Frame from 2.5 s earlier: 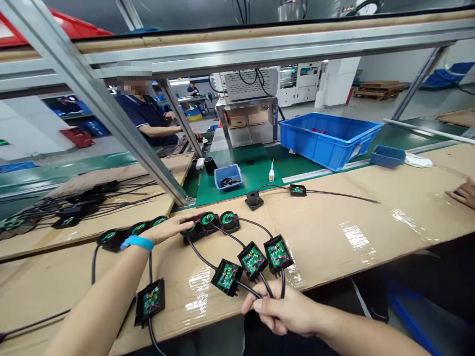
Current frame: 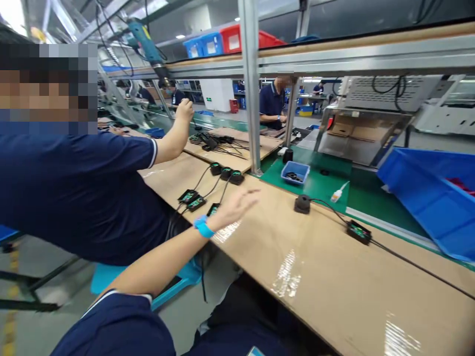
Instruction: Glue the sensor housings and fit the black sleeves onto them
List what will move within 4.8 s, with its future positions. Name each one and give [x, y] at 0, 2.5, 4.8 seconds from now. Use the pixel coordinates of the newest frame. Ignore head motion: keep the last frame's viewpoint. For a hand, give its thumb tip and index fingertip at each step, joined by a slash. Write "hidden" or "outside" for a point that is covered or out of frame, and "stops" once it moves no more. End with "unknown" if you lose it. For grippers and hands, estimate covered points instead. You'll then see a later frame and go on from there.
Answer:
bunch of three black cabled sensor housings: [226, 173] [365, 246] hidden
left hand: [257, 198]/[260, 191] [333, 265]/[337, 250] [341, 302]/[330, 278]
right hand: [293, 349]/[285, 329] outside [340, 282]/[336, 287]

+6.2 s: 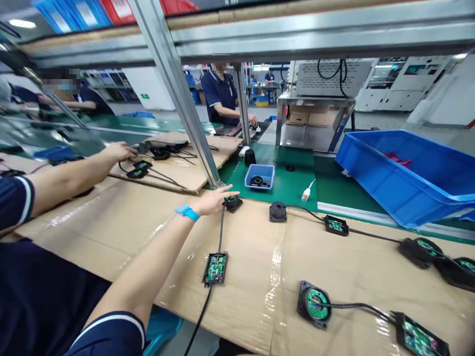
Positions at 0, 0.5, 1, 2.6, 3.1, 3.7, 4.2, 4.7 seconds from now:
black sensor housing with cable and circuit box: [233, 203] [229, 214] [316, 263] hidden hidden [321, 265] stops
white glue bottle: [307, 194] [307, 194] [307, 194] hidden hidden [398, 268] [391, 271] [410, 301]
black notched ring sleeve: hidden hidden hidden [276, 254] [276, 256] [265, 261] stops
left hand: [235, 200]/[236, 192] [242, 218]/[234, 210] [326, 275]/[325, 254] [277, 247]/[273, 243] [280, 275]/[275, 259] [330, 350]/[317, 291] [323, 319]/[325, 304] [326, 321]/[317, 288]

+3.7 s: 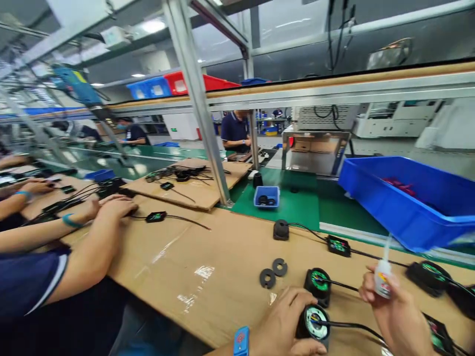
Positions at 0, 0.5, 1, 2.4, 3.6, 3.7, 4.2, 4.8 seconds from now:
black sensor housing with cable and circuit box: [315, 324] [318, 320] [315, 323] [304, 329] outside stops
white glue bottle: [383, 277] [377, 280] [391, 306] [373, 309] [365, 332] stops
left hand: outside/[315, 305] [324, 339]/[325, 321] [325, 340]/[315, 302] outside/[294, 306] outside/[319, 331] stops
right hand: [383, 272]/[371, 269] [382, 274]/[364, 269] [407, 301]/[393, 308] [387, 311]/[379, 309] [359, 339]/[366, 345] [360, 339]/[365, 342] [360, 343]/[364, 345] [358, 337]/[367, 347]

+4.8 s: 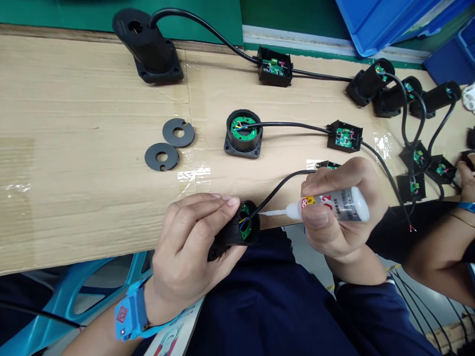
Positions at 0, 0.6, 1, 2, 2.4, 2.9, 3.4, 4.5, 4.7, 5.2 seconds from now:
black sensor housing with cable and circuit box: [237, 224] [239, 218] [241, 218] [241, 198] stops
black sensor housing with cable and circuit box: [243, 133] [243, 133] [243, 133] [242, 125] [235, 126] [237, 130] [234, 138] [247, 137] stops
white glue bottle: [330, 207] [313, 175] [301, 175] [341, 79] [333, 74] [332, 79] [325, 89] [317, 37] [305, 48] [304, 54]
left hand: [238, 224]/[241, 205] [253, 235]/[240, 195] [254, 239]/[242, 195] [253, 148]/[237, 112] [234, 143]/[236, 108] [241, 148]/[239, 111] [246, 152]/[234, 123] [254, 157]/[244, 117] stops
right hand: [302, 204]/[312, 205] [270, 178]/[290, 183] [248, 185]/[280, 184] [358, 20]/[333, 90] [321, 54]/[318, 92] [308, 66]/[313, 96] [286, 97]/[311, 90] outside/[307, 69] [265, 17]/[298, 73] [268, 20]/[297, 73]

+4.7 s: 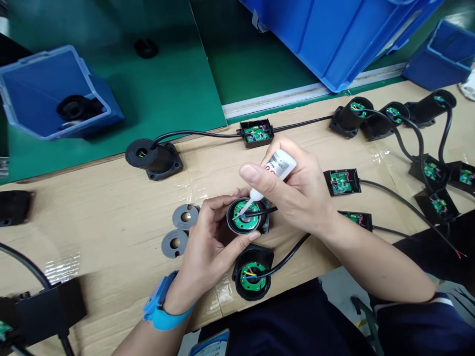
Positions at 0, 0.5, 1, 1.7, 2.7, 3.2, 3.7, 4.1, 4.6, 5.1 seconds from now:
black sensor housing with cable and circuit box: [252, 274] [252, 274] [252, 274] [252, 274] [252, 274] [258, 268] [258, 265] stops
white glue bottle: [273, 172] [274, 172] [282, 167] [168, 64] hidden hidden hidden hidden hidden [178, 95]
black notched ring sleeve: [174, 243] [174, 243] [174, 243] [175, 242] [169, 269] [244, 273] [251, 270] [259, 268] stops
left hand: [256, 233]/[239, 200] [258, 235]/[239, 201] [257, 233]/[239, 201] [164, 268]/[160, 252] [183, 280]/[168, 277] [270, 281]/[242, 293] unknown
right hand: [232, 175]/[273, 182] [235, 172]/[273, 180] [255, 156]/[281, 172] [143, 74]/[175, 58] [284, 292]/[283, 267] [276, 275]/[289, 269] [279, 262]/[288, 261] [279, 264]/[288, 259] [265, 308]/[269, 292] [267, 301]/[271, 287]

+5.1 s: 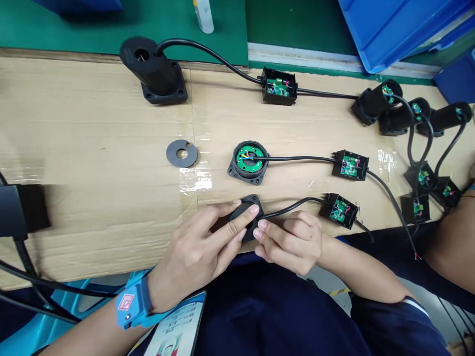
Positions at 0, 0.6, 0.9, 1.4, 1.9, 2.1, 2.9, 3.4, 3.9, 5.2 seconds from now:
black sensor housing with cable and circuit box: [249, 161] [249, 161] [249, 161] [244, 163] [247, 183] [248, 182] [244, 178] [245, 177] [239, 177] [238, 181]
black notched ring sleeve: [182, 153] [182, 153] [181, 152] [246, 149] [243, 179] [243, 181] [238, 171] [241, 171] [240, 173] [240, 175]
left hand: [237, 230]/[255, 210] [222, 206]/[233, 185] [194, 161]/[172, 134] [256, 166]/[251, 112] [253, 217]/[252, 188] [250, 228]/[246, 189] [245, 190]/[247, 142] [245, 178]/[257, 153] [241, 191]/[255, 158] [250, 162]/[256, 135]
right hand: [251, 248]/[257, 238] [256, 237]/[264, 243] [256, 239]/[262, 241] [255, 242]/[259, 238] [252, 245]/[255, 243] [274, 195]/[272, 181] [276, 163]/[277, 164] [269, 187]/[268, 170] [266, 204]/[251, 183] [252, 223]/[249, 187]

